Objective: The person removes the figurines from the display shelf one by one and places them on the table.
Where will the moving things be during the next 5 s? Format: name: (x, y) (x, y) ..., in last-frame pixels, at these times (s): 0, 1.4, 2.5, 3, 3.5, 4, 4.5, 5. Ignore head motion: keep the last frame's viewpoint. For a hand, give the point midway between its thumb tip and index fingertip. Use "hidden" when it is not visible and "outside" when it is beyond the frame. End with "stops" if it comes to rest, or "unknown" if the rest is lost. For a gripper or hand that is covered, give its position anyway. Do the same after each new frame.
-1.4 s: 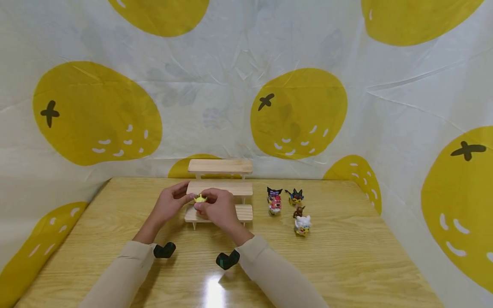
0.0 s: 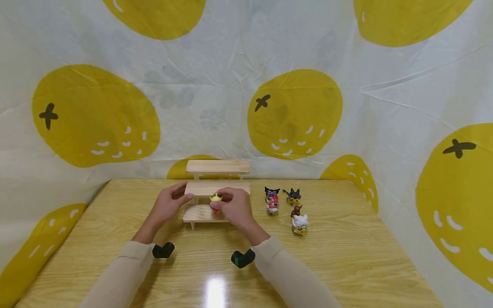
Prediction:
yellow-headed pink figurine: (216, 204) (231, 203) (242, 203) (247, 204) (254, 205) (262, 206) (269, 207) (272, 210)
right hand: (216, 199) (232, 198) (244, 198) (248, 199) (256, 200) (264, 201) (270, 203) (274, 206)

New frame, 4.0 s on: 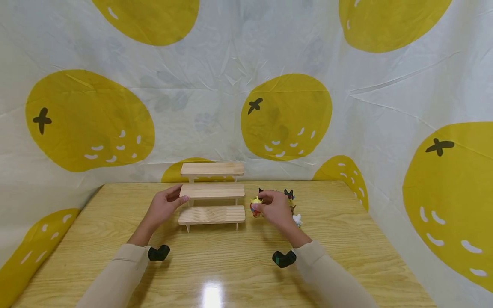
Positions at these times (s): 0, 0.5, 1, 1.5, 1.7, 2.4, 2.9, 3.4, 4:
yellow-headed pink figurine: (257, 206) (263, 207) (266, 210) (266, 211) (266, 212) (267, 214) (267, 216) (265, 218) (264, 221)
right hand: (258, 202) (264, 204) (268, 206) (269, 209) (269, 210) (271, 213) (269, 215) (268, 216) (267, 219)

